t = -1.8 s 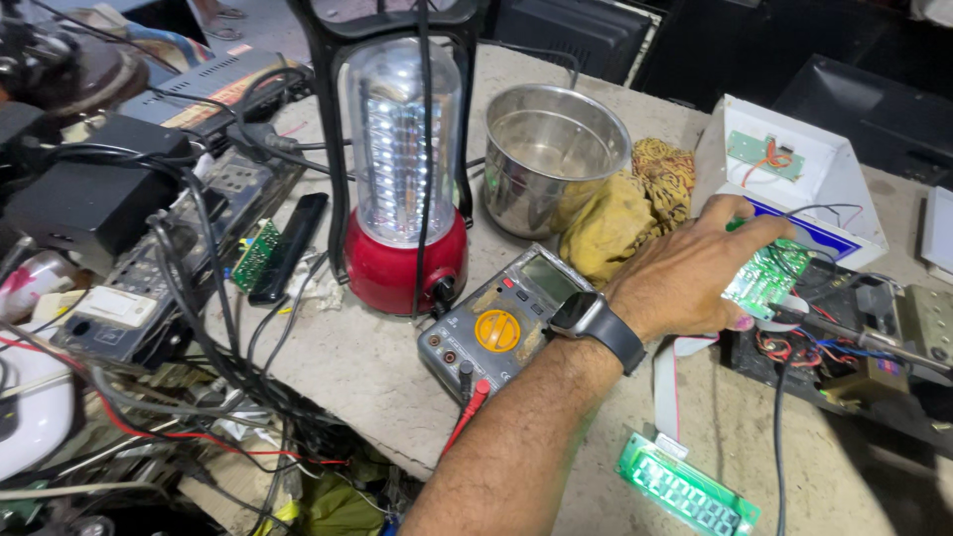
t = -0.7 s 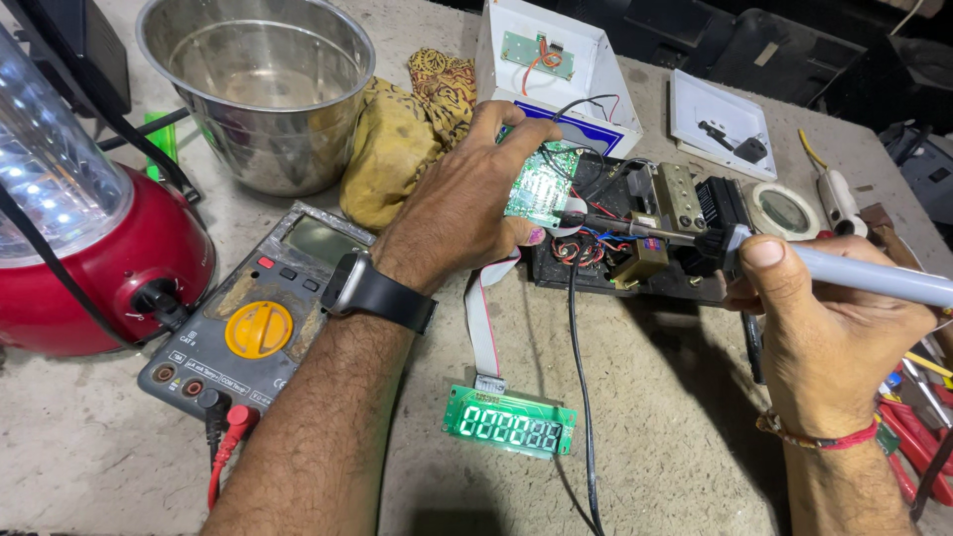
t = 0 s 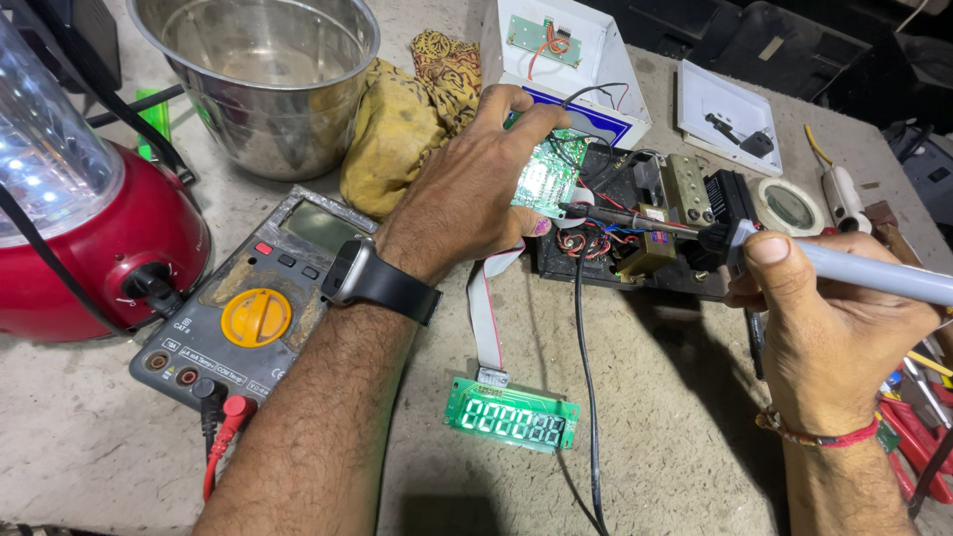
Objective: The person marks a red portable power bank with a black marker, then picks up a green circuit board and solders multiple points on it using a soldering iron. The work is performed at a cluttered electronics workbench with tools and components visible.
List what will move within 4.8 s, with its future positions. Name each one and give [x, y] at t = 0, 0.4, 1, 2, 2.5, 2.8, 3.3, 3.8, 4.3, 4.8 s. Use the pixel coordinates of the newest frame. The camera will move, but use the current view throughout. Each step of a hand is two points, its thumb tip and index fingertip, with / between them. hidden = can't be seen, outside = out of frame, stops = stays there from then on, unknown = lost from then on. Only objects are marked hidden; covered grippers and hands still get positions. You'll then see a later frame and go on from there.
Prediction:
grey-handled soldering iron: [740, 244] [739, 245] [745, 244] [819, 238] outside [930, 85] [815, 152] [856, 149] [775, 85] [683, 112]
left hand: [539, 232]/[566, 123] [538, 234]/[565, 126] [535, 225]/[552, 133] [540, 233]/[565, 126] [536, 231]/[563, 124] [535, 233]/[561, 123] [539, 233]/[540, 119] [535, 230]/[559, 119] stops
right hand: [770, 232]/[776, 260] [768, 234]/[777, 265] [778, 263]/[761, 274] [860, 239]/[841, 271] outside outside/[948, 96] [900, 134]/[883, 169] outside/[915, 174] [862, 72]/[834, 80] [724, 81]/[734, 76]

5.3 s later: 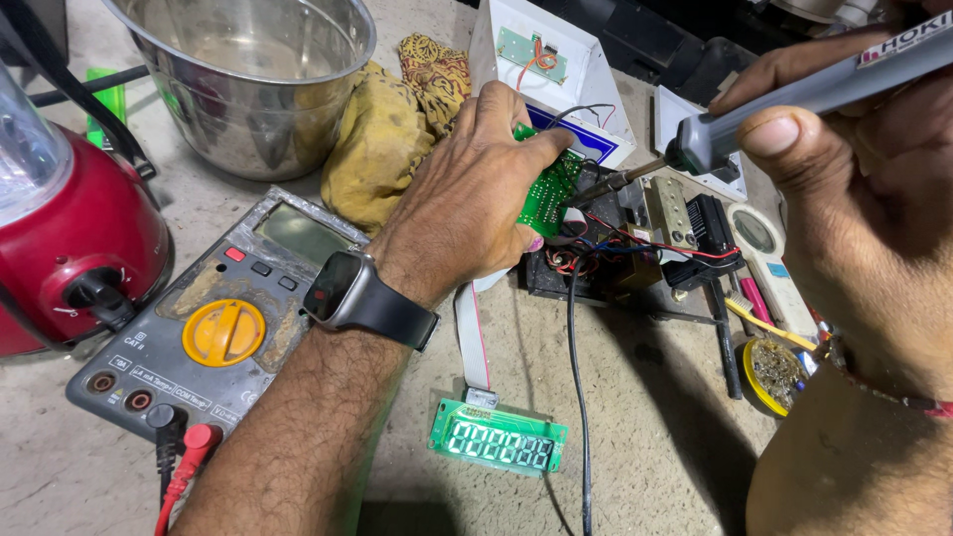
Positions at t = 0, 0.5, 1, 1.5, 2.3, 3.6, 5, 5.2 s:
grey-handled soldering iron: [703, 143] [694, 143] [684, 154] [709, 146] [686, 151] [686, 160] [703, 147] [693, 152]
right hand: [748, 109]/[753, 107] [744, 117]/[743, 113] [723, 136]/[744, 112] [778, 139]/[804, 100] [735, 138]/[797, 53] [713, 145]/[718, 139] [745, 126]/[818, 63] [731, 132]/[798, 60]

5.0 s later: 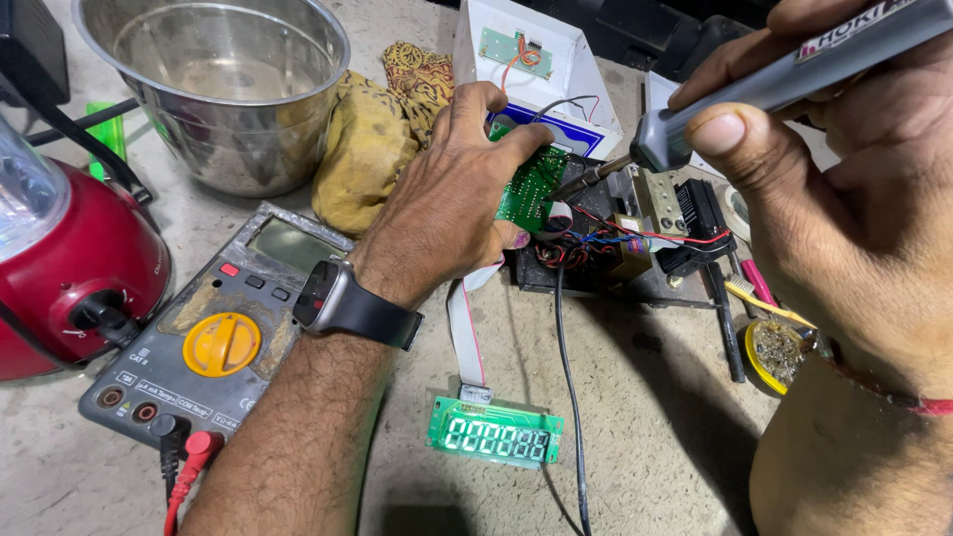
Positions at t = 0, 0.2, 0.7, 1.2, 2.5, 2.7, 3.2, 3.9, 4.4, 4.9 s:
grey-handled soldering iron: [664, 138] [654, 144] [643, 146] [640, 148] [674, 140] [664, 143] [648, 152] [639, 155] stops
right hand: [701, 115]/[769, 47] [689, 121]/[748, 46] [677, 123]/[728, 52] [673, 128]/[726, 55] [701, 131]/[714, 118] [702, 121]/[745, 65] [682, 135]/[721, 67] [669, 133]/[716, 58] [666, 132]/[711, 63] [668, 134]/[705, 62]

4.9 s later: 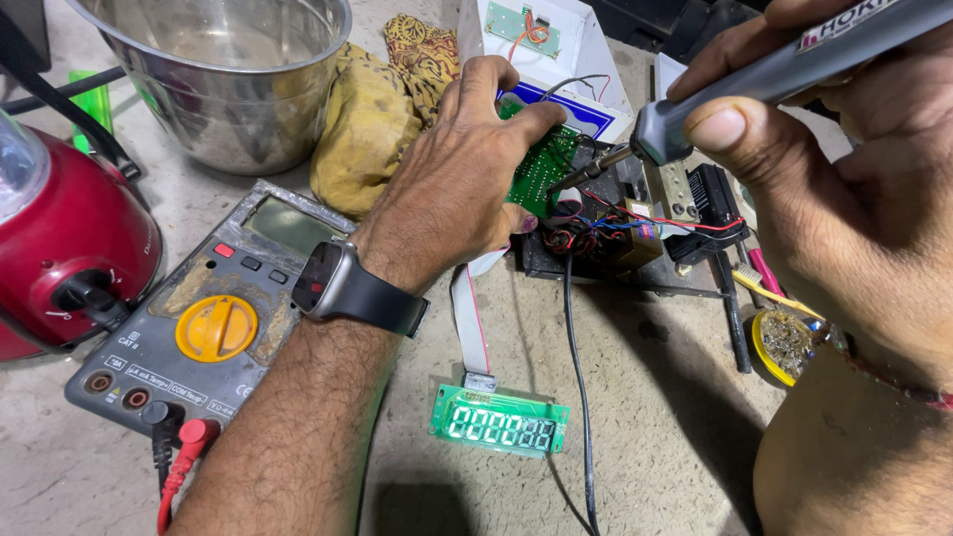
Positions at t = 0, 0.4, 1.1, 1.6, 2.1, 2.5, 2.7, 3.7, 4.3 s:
right hand: [699, 107]/[744, 29] [690, 102]/[707, 89] [695, 105]/[720, 59] [686, 106]/[704, 111] [680, 109]/[700, 109] [686, 123]/[701, 115] [684, 137]/[686, 133] [716, 148]/[703, 134] [722, 157]/[701, 138]

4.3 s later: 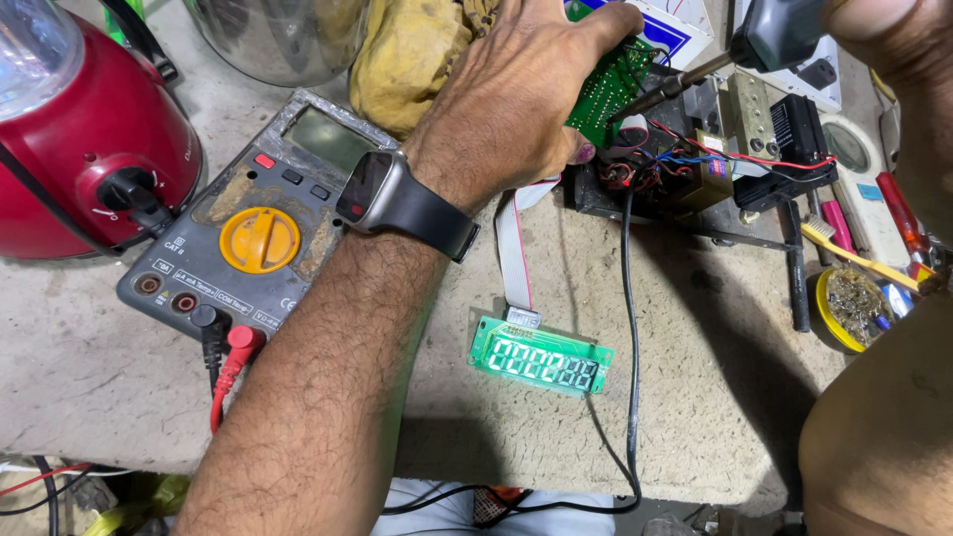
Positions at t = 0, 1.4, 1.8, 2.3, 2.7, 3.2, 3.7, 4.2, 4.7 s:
grey-handled soldering iron: [777, 30] [783, 13] [781, 15] [782, 15] [785, 16] [777, 22] [775, 20] [822, 4] [784, 22]
right hand: [853, 45]/[819, 29] outside outside outside outside outside [826, 25]/outside [931, 5]/outside [825, 8]/[814, 4]

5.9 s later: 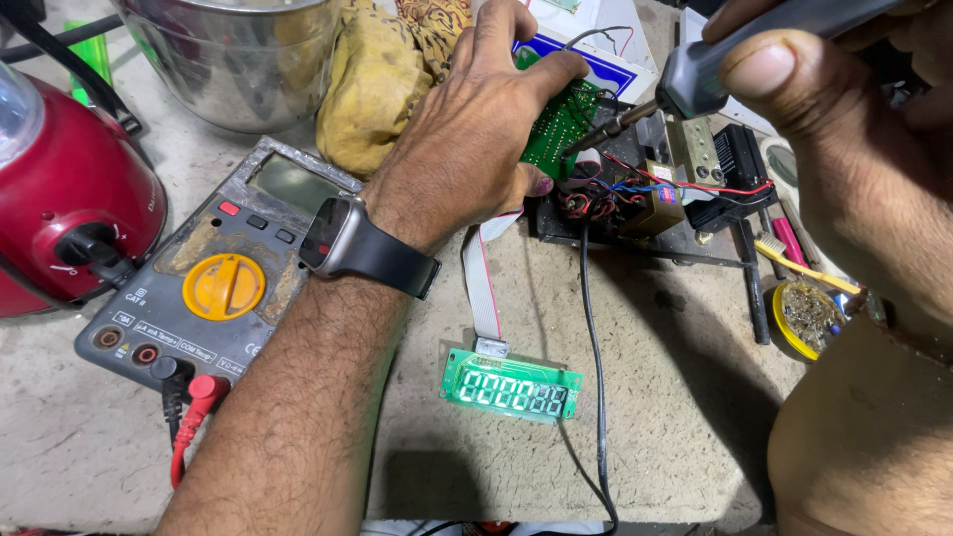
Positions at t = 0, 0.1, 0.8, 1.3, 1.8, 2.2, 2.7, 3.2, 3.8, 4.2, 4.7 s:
grey-handled soldering iron: [695, 79] [690, 80] [681, 90] [681, 96] [684, 92] [684, 93] [835, 42] outside outside [853, 158] [796, 151]
right hand: [728, 61]/[717, 59] [719, 66]/[717, 61] [686, 55]/[705, 62] [695, 87]/[707, 74] [703, 96]/[688, 92] [708, 93]/[693, 94] [908, 114]/[865, 116] outside outside outside/[935, 175] [875, 129]/[879, 165]

